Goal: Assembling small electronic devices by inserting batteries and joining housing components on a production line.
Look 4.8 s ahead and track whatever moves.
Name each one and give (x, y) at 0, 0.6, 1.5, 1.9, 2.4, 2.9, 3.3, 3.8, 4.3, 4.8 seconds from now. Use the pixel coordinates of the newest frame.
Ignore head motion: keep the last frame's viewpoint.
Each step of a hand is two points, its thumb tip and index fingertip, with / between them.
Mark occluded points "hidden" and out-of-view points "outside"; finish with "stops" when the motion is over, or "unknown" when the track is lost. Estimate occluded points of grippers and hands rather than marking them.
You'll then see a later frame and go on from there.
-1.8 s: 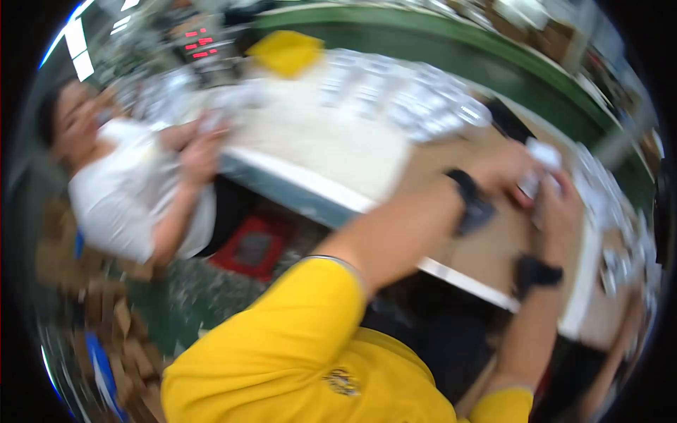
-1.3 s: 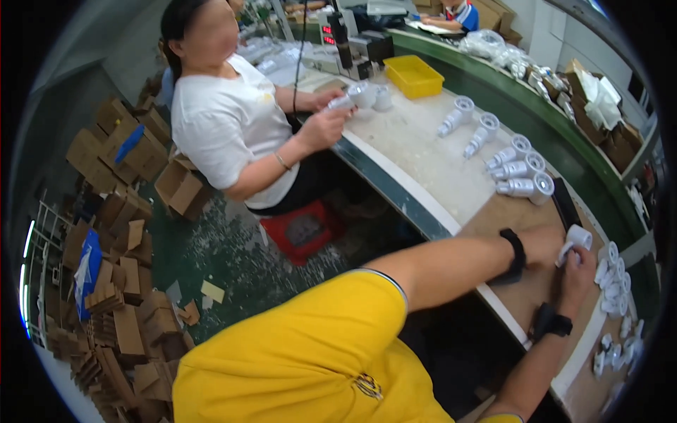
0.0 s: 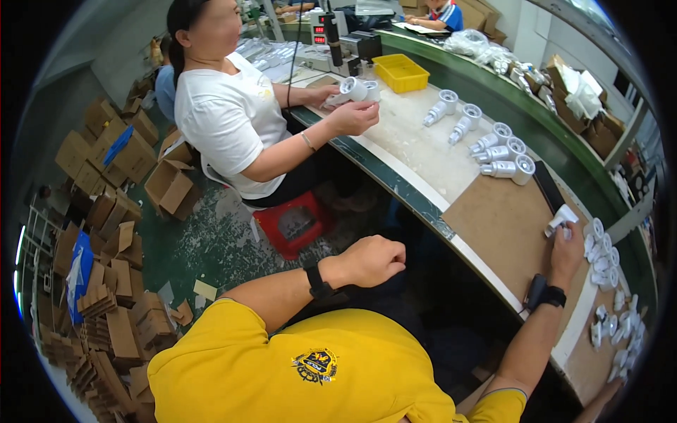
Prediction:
left hand: (402, 266)/(400, 260) (537, 225)/(551, 194) (582, 296)/(611, 278) (576, 328)/(597, 317) (591, 324)/(609, 314) (595, 321)/(610, 312) (598, 320)/(617, 312) (592, 326)/(614, 319) (582, 327)/(605, 324) (569, 357)/(594, 348)
right hand: (561, 227)/(567, 223) (511, 239)/(543, 225) (587, 289)/(614, 285) (587, 314)/(605, 307) (606, 311)/(618, 303) (609, 335)/(625, 321) (606, 337)/(627, 313) (602, 340)/(625, 318) (600, 328)/(620, 307) (579, 355)/(605, 333)

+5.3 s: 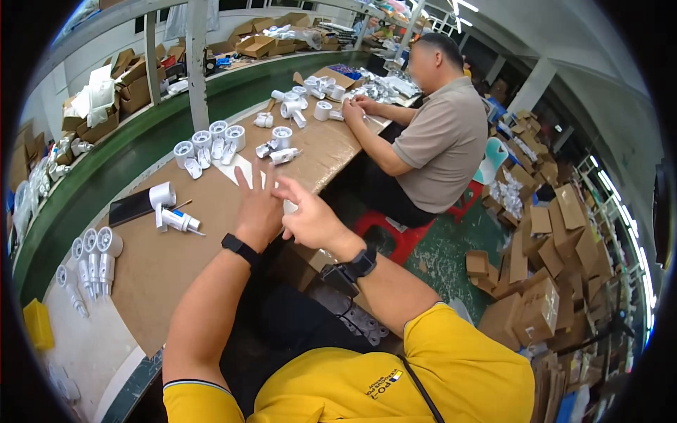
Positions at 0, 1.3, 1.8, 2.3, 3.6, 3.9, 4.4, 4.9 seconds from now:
white handheld fan with wired battery handle: (164, 204) (164, 204) (164, 204) (164, 204) (157, 191) (154, 192) (145, 205) (145, 211)
left hand: (284, 208)/(282, 178) (235, 236)/(233, 212) (136, 215)/(137, 218) (124, 237)/(121, 227) (156, 210)/(159, 202) (163, 209)/(158, 194) (158, 218)/(144, 198) (155, 218)/(144, 205)
right hand: (289, 214)/(282, 171) (265, 189)/(268, 184) (198, 156)/(198, 154) (188, 173)/(186, 171) (169, 206)/(164, 189) (173, 201)/(166, 188) (165, 207)/(163, 201) (165, 213)/(164, 212)

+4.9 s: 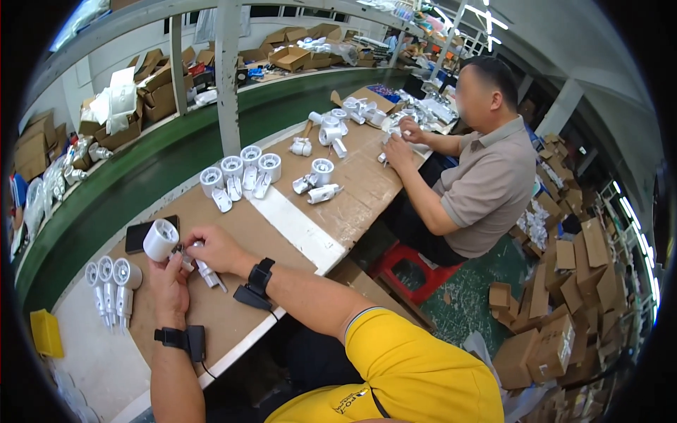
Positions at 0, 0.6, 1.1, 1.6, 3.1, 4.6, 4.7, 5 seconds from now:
white handheld fan with wired battery handle: (166, 245) (167, 247) (158, 244) (154, 250) (172, 242) (180, 258) stops
left hand: (177, 255)/(165, 238) (174, 262)/(163, 242) (165, 253)/(154, 238) (163, 253)/(152, 240) (192, 237)/(177, 233) (182, 247)/(188, 241) (181, 247)/(188, 242) (172, 248)/(181, 243)
right hand: (189, 251)/(187, 248) (185, 250)/(186, 246) (184, 267)/(182, 233) (180, 259)/(175, 232) (202, 222)/(195, 218) (192, 239)/(189, 233) (191, 239)/(189, 234) (186, 236)/(185, 230)

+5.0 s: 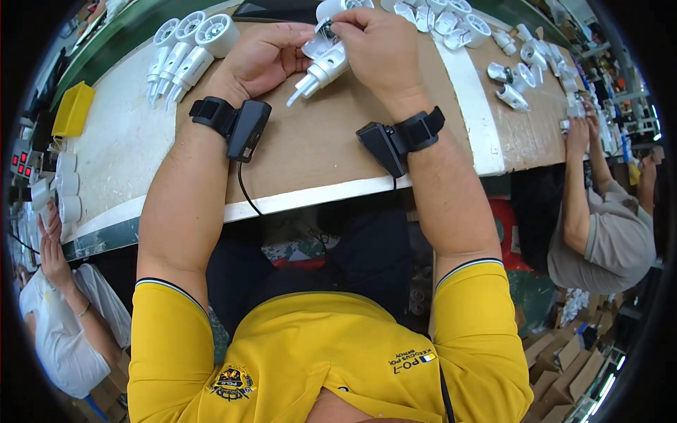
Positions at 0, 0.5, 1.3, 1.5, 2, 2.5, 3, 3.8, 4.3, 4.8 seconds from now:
white handheld fan with wired battery handle: (331, 35) (338, 14) (345, 3) (342, 5) (341, 7) (329, 14) (320, 19) (307, 17) (292, 5) (296, 7)
left hand: (308, 28)/(324, 30) (341, 26)/(335, 16) (347, 27)/(328, 13) (347, 27)/(328, 16) (353, 30)/(322, 22) (347, 31)/(320, 29) (315, 34)/(318, 16) (299, 29)/(315, 15) (299, 18)/outside (303, 21)/(304, 2)
right hand: (338, 26)/(339, 19) (355, 19)/(350, 18) (362, 24)/(359, 20) (362, 24)/(359, 21) (361, 25)/(356, 22) (348, 28)/(348, 26) (339, 28)/(343, 25) (324, 32)/(324, 20) (313, 37)/(327, 7) (346, 56)/(337, 16)

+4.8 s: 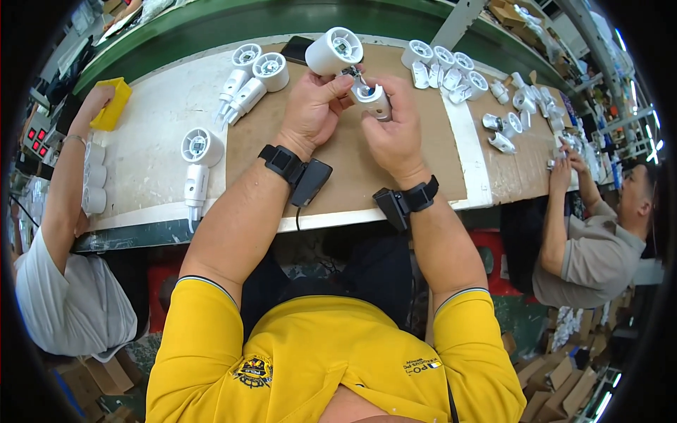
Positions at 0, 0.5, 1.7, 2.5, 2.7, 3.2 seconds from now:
white handheld fan with wired battery handle: (343, 63) (346, 65) (351, 69) (361, 73) (364, 72) (371, 67)
left hand: (347, 76)/(347, 58) (353, 80)/(344, 56) (363, 94)/(338, 56) (373, 89)/(349, 43) (376, 91)/(354, 46) (382, 96)/(364, 56)
right hand: (376, 110)/(375, 79) (372, 93)/(381, 67) (355, 101)/(376, 67) (360, 92)/(381, 59) (365, 99)/(384, 69) (366, 96)/(380, 72)

